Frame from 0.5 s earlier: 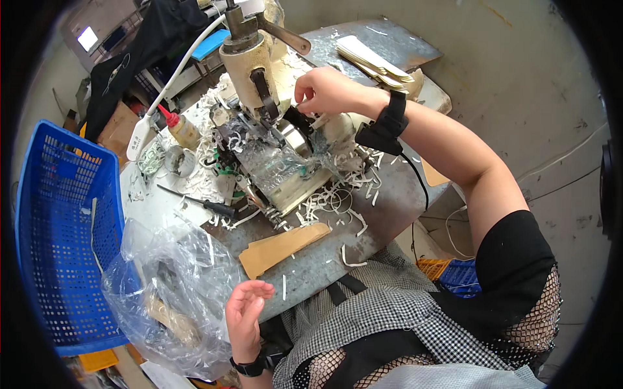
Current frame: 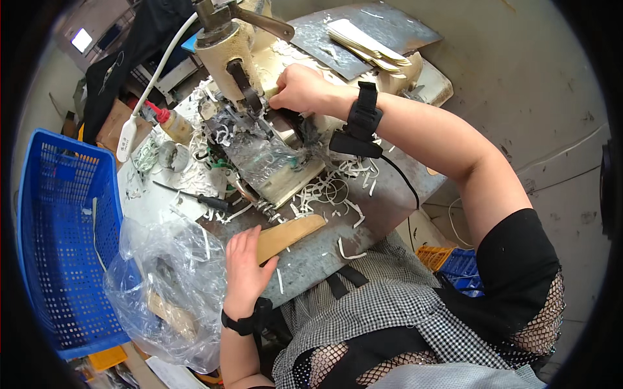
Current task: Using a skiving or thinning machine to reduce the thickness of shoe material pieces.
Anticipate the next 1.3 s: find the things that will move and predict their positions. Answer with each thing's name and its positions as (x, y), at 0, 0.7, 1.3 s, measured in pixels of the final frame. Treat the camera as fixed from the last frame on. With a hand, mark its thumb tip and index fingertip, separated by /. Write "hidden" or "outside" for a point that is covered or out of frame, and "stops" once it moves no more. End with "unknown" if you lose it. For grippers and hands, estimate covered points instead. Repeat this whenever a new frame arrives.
left hand: (271, 258)/(257, 229) (276, 262)/(270, 241) (282, 258)/(245, 223)
right hand: (275, 105)/(286, 100) (314, 254)/(296, 231) (301, 248)/(280, 229)

